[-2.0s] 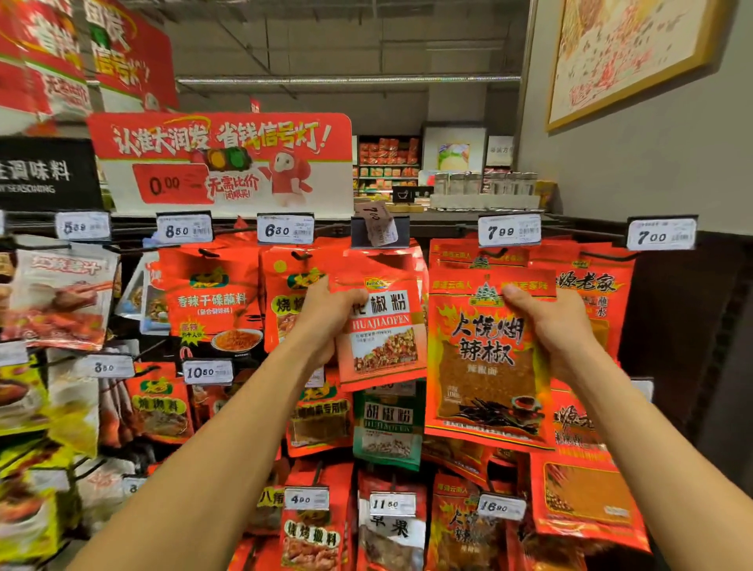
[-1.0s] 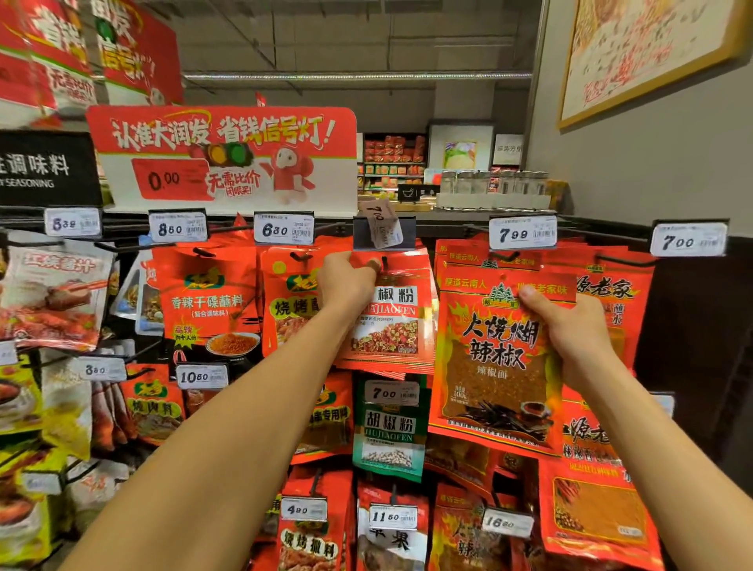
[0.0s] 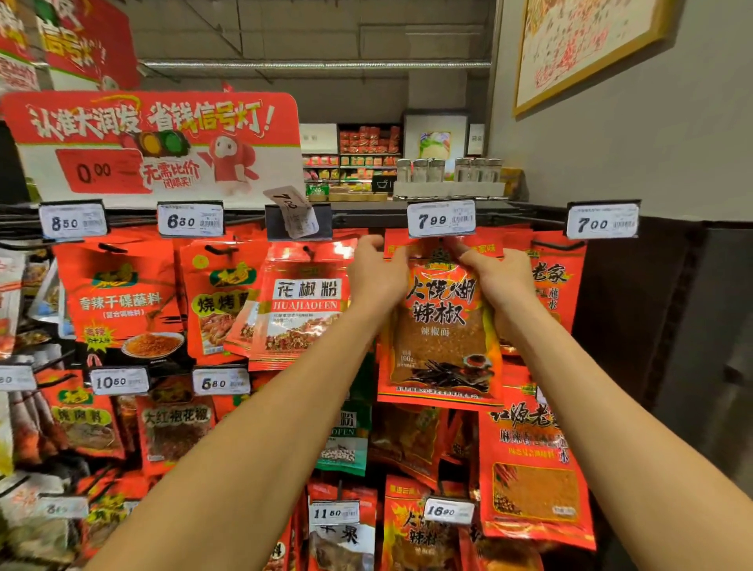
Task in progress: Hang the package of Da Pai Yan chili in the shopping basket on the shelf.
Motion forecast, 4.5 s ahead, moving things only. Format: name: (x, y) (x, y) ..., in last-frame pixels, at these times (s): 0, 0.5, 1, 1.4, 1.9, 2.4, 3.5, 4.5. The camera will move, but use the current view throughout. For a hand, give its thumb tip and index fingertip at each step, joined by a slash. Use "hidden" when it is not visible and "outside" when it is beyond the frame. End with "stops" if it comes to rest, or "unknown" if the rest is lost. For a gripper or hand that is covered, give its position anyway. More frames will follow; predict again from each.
flame-patterned Da Pai Yan chili packet: (440, 318) (433, 305) (427, 305) stops
flame-patterned Da Pai Yan chili packet: hidden hidden hidden outside outside outside outside (445, 492)
flame-patterned Da Pai Yan chili packet: hidden hidden hidden outside outside outside outside (320, 493)
left hand: (405, 245)/(385, 236) (393, 250)/(389, 250) (389, 280)/(403, 288) (300, 548)/(313, 553) outside outside outside (311, 495)/(298, 439)
right hand: (451, 249)/(458, 261) (448, 246)/(461, 261) (490, 299)/(482, 306) (432, 497)/(426, 511) outside outside outside (468, 421)/(468, 418)

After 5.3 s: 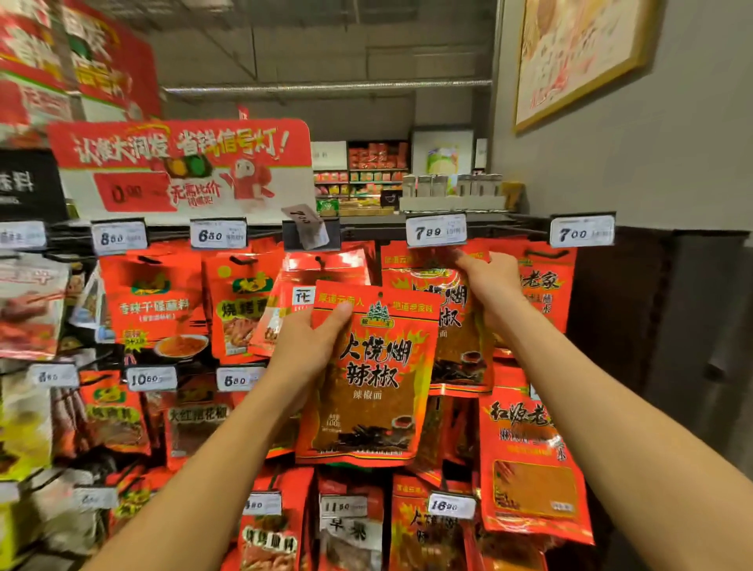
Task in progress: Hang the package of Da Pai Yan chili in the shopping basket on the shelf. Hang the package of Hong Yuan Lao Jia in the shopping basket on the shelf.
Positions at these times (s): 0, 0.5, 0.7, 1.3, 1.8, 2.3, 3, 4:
flame-patterned Da Pai Yan chili packet: (447, 318) (463, 319) (460, 320) (459, 323) (460, 323) hidden hidden hidden
flame-patterned Da Pai Yan chili packet: (371, 374) (387, 349) (382, 350) (382, 357) (391, 352) (434, 329) (430, 325) (428, 300)
left hand: (349, 304)/(354, 317) (364, 282)/(368, 294) (359, 284)/(365, 295) (359, 292)/(364, 301) (367, 286)/(375, 295) (418, 266)/(417, 270) (409, 254)/(409, 269) (423, 319)/(431, 318)
right hand: (448, 251)/(456, 265) (447, 252)/(449, 265) (451, 251)/(460, 271) (453, 248)/(460, 272) (438, 248)/(453, 270) (475, 249)/(474, 255) (451, 253)/(455, 274) (446, 321)/(439, 321)

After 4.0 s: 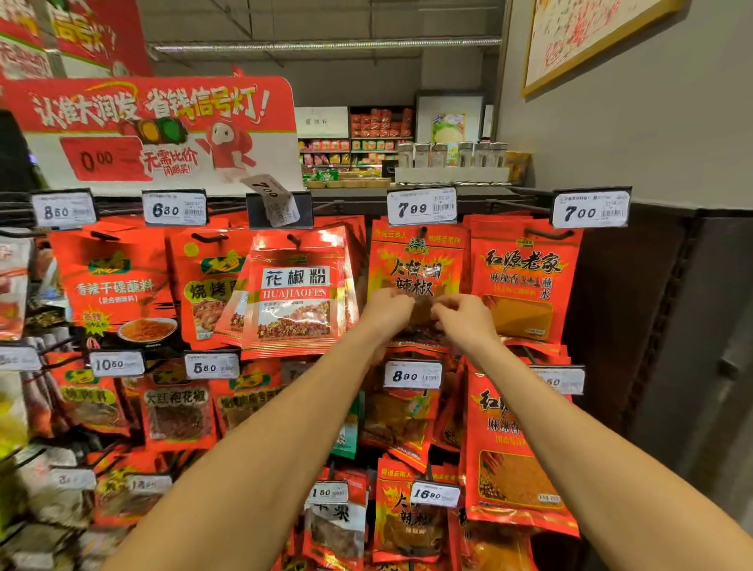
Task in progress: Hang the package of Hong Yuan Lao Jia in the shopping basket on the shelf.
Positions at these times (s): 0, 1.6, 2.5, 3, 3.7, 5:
flame-patterned Da Pai Yan chili packet: (416, 283) hidden hidden hidden hidden (434, 232)
flame-patterned Da Pai Yan chili packet: hidden outside outside outside outside (428, 334)
red Hong Yuan Lao Jia packet: hidden outside outside outside outside (568, 307)
left hand: (409, 304)/(418, 302) outside outside outside outside (414, 259)/(410, 264)
right hand: (435, 305)/(428, 305) outside outside outside (329, 560)/(328, 556) (583, 233)/(582, 240)

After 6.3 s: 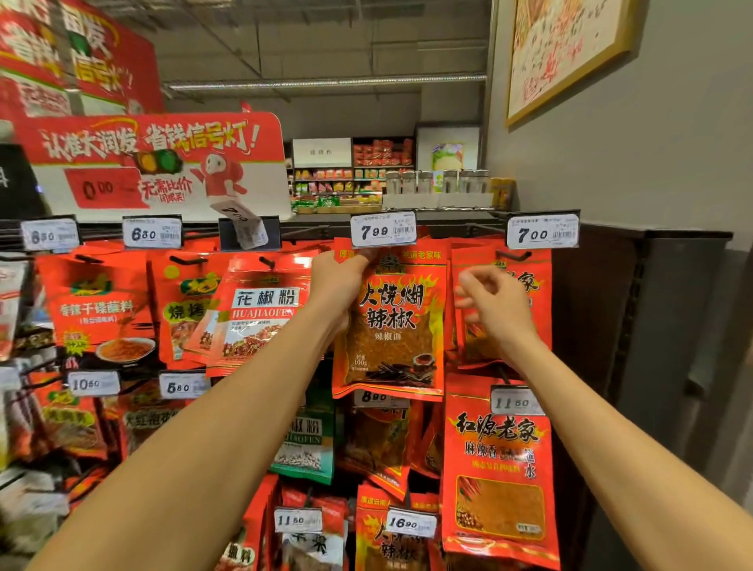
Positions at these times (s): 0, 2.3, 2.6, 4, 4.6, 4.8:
right hand: (459, 274)/(461, 278) outside outside outside outside outside

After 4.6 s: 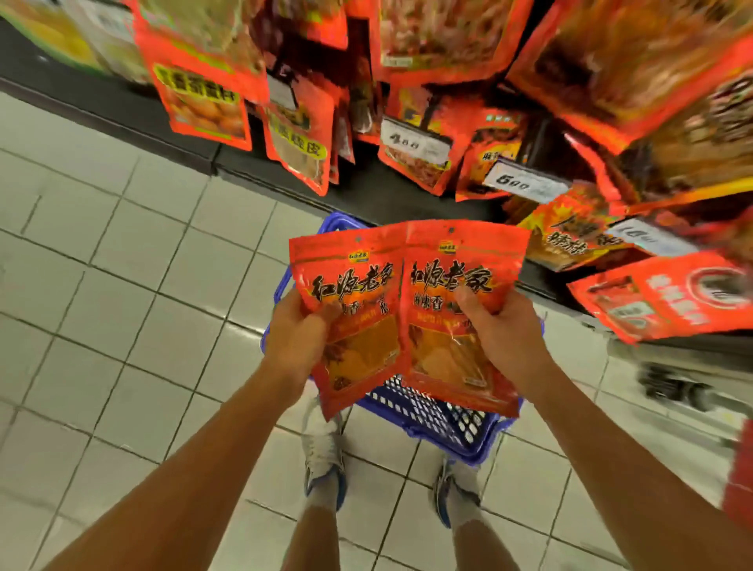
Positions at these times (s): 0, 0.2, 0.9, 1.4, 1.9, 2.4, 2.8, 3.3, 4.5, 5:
red Hong Yuan Lao Jia packet: (461, 316) (706, 313) hidden hidden hidden hidden hidden hidden hidden hidden
red Hong Yuan Lao Jia packet: (353, 316) (370, 293) hidden hidden hidden hidden hidden hidden hidden hidden
left hand: (336, 302)/(339, 285) (329, 229)/(333, 220) unknown
right hand: (455, 285)/(458, 295) (699, 206)/(658, 270) unknown

